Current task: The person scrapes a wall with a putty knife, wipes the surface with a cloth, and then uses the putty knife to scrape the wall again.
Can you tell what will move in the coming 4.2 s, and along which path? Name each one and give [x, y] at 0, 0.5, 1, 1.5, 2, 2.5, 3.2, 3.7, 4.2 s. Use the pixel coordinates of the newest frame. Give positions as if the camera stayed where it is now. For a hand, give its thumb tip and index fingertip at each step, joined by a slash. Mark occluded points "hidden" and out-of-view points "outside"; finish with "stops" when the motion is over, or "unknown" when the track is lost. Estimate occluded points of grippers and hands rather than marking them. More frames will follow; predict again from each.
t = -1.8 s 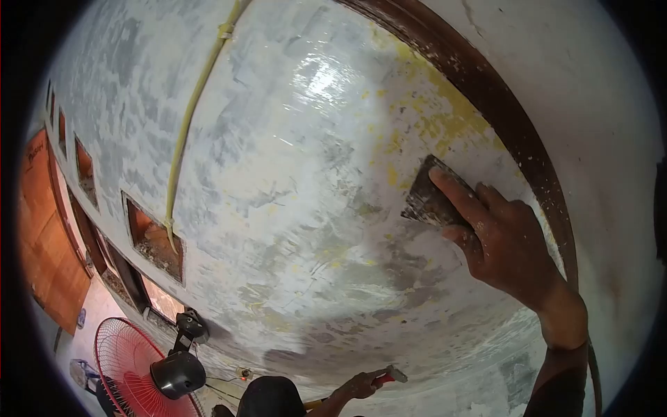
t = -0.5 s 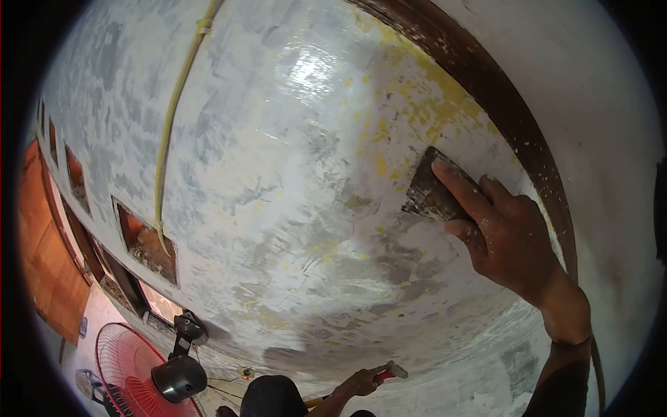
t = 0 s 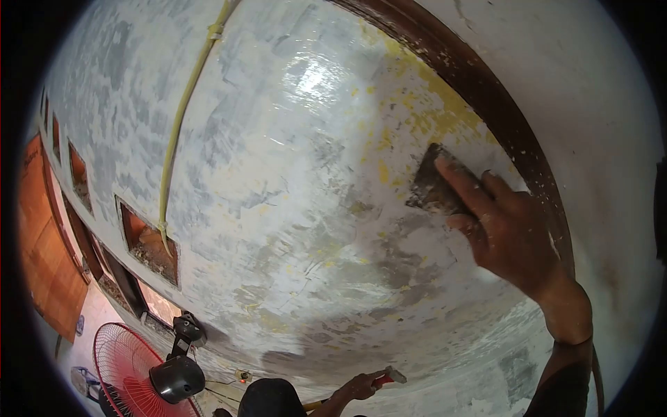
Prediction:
dark metal putty knife: [440, 188] [435, 177] [423, 176] [399, 319] [385, 382] [384, 381] stops
red-necked scraper with black and yellow handle: [381, 381] [381, 380] [381, 377] [387, 374] [407, 381] [406, 382] [460, 363] [498, 239] [478, 174]
left hand: [380, 385]/[385, 369] [380, 386]/[385, 369] [381, 383]/[386, 366] [384, 386]/[388, 374] [395, 388]/[403, 390] [394, 385]/[396, 395] [393, 382]/[405, 382] [387, 383]/[383, 391] [387, 386]/[387, 391]
right hand: [442, 227]/[434, 165] [449, 209]/[440, 149] [437, 215]/[428, 148] [417, 343]/[403, 303] [394, 395]/[397, 390] [406, 393]/[390, 393] [473, 356]/[459, 354] [474, 257]/[499, 201] [468, 195]/[457, 146]

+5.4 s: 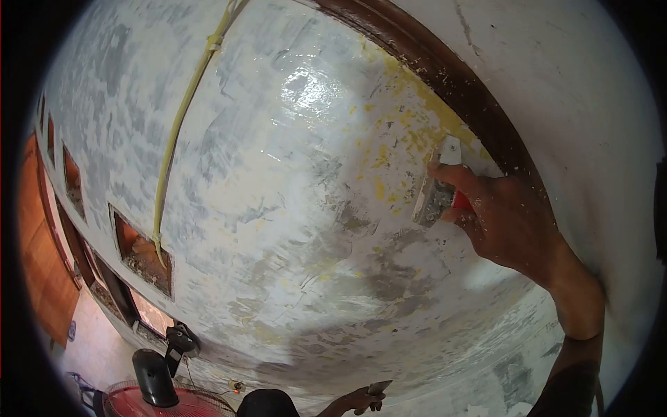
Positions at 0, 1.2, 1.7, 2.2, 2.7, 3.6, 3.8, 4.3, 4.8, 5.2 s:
red-necked scraper with black and yellow handle: [461, 199] [452, 201] [449, 199] [450, 202] [449, 195] [482, 198] [483, 190] [469, 191] [465, 190] [463, 192]
left hand: [385, 395]/[379, 402] [384, 399]/[375, 406] [385, 401]/[373, 408] [384, 401]/[370, 409] stops
right hand: [450, 217]/[441, 174] [443, 216]/[431, 177] [436, 219]/[424, 174] [432, 221]/[421, 182] [434, 214]/[424, 171] [484, 212]/[473, 169] [483, 218]/[470, 172] [471, 213]/[458, 170] [466, 214]/[454, 168] [462, 212]/[451, 169]

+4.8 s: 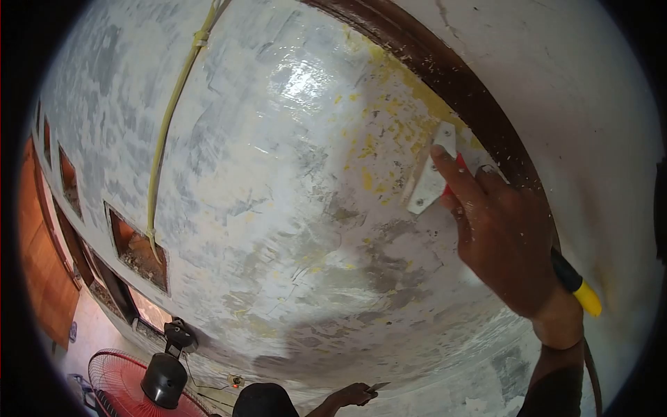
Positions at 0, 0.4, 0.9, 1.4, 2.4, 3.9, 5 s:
red-necked scraper with black and yellow handle: [454, 179] [453, 182] [453, 188] [451, 171] [449, 174] [431, 168] [425, 168]
right hand: [455, 205]/[442, 157] [451, 203]/[440, 158] [454, 209]/[436, 161] [448, 192]/[442, 144] [444, 184]/[447, 138] [443, 188]/[434, 137] [428, 183]/[413, 132]

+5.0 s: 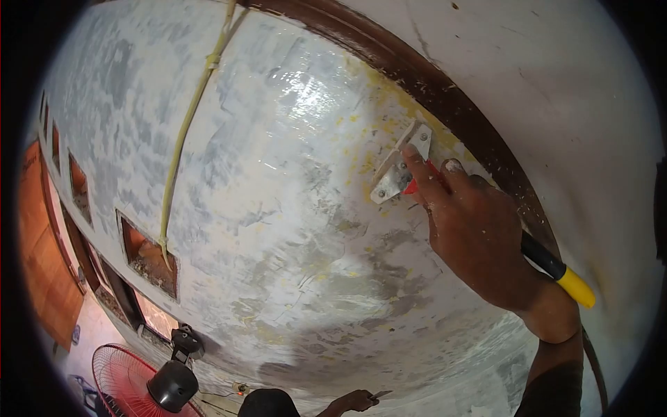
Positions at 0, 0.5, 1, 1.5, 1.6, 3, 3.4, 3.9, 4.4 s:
red-necked scraper with black and yellow handle: [419, 181] [421, 181] [425, 181] [416, 172] [393, 153] [426, 254] [414, 232] [420, 236] [414, 229]
right hand: [423, 195]/[407, 149] [424, 198]/[416, 156] [436, 198]/[424, 156] [427, 188]/[412, 143] [409, 169]/[393, 123] [428, 269]/[423, 230] [420, 247]/[409, 201] [428, 254]/[418, 209] [426, 247]/[412, 201]

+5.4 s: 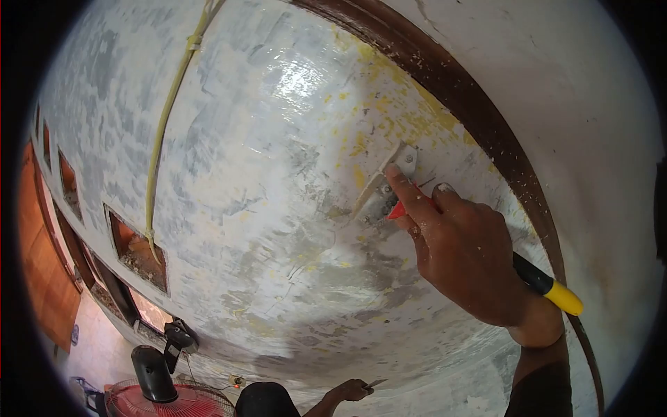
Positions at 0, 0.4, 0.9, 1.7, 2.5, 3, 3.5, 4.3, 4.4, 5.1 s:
dark metal putty knife: [372, 385] [372, 385] [373, 386] [371, 385] [372, 384] [369, 384] [370, 383] [362, 380] stops
red-necked scraper with black and yellow handle: [403, 207] [416, 212] [408, 203] [405, 207] [406, 204] [404, 201] [406, 203] [433, 376] [454, 347] [473, 274]
left hand: [374, 390]/[367, 392] [373, 391]/[366, 391] [375, 392]/[368, 394] [373, 391]/[366, 391] [373, 390]/[368, 391] [371, 390]/[365, 390] [371, 389]/[363, 390] [363, 384]/[357, 385] stops
right hand: [413, 225]/[399, 174] [425, 232]/[412, 178] [421, 221]/[407, 166] [419, 228]/[403, 176] [420, 225]/[401, 171] [411, 220]/[397, 169] [413, 220]/[403, 173] [427, 382]/[432, 368] [449, 354]/[456, 337] [475, 290]/[468, 253]

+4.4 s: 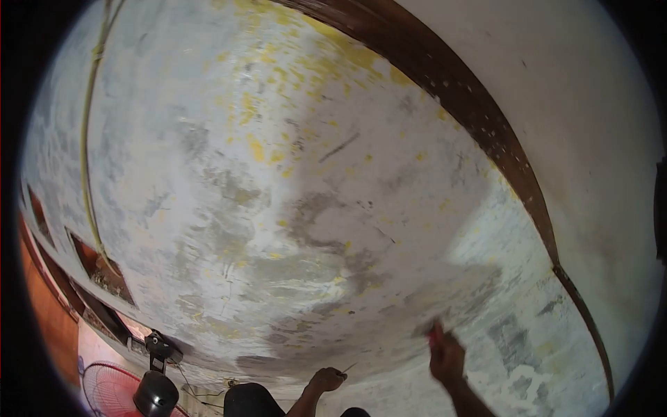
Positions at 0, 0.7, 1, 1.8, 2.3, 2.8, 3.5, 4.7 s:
red-necked scraper with black and yellow handle: [435, 334] [439, 254] [408, 215] [428, 225] [397, 184] [346, 148] [383, 146] [379, 135]
right hand: [431, 341]/[436, 322] [445, 272]/[429, 229] [428, 240]/[402, 192] [446, 242]/[419, 196] [410, 205]/[383, 152] [376, 174]/[328, 110] [409, 169]/[378, 117] [403, 153]/[369, 100]

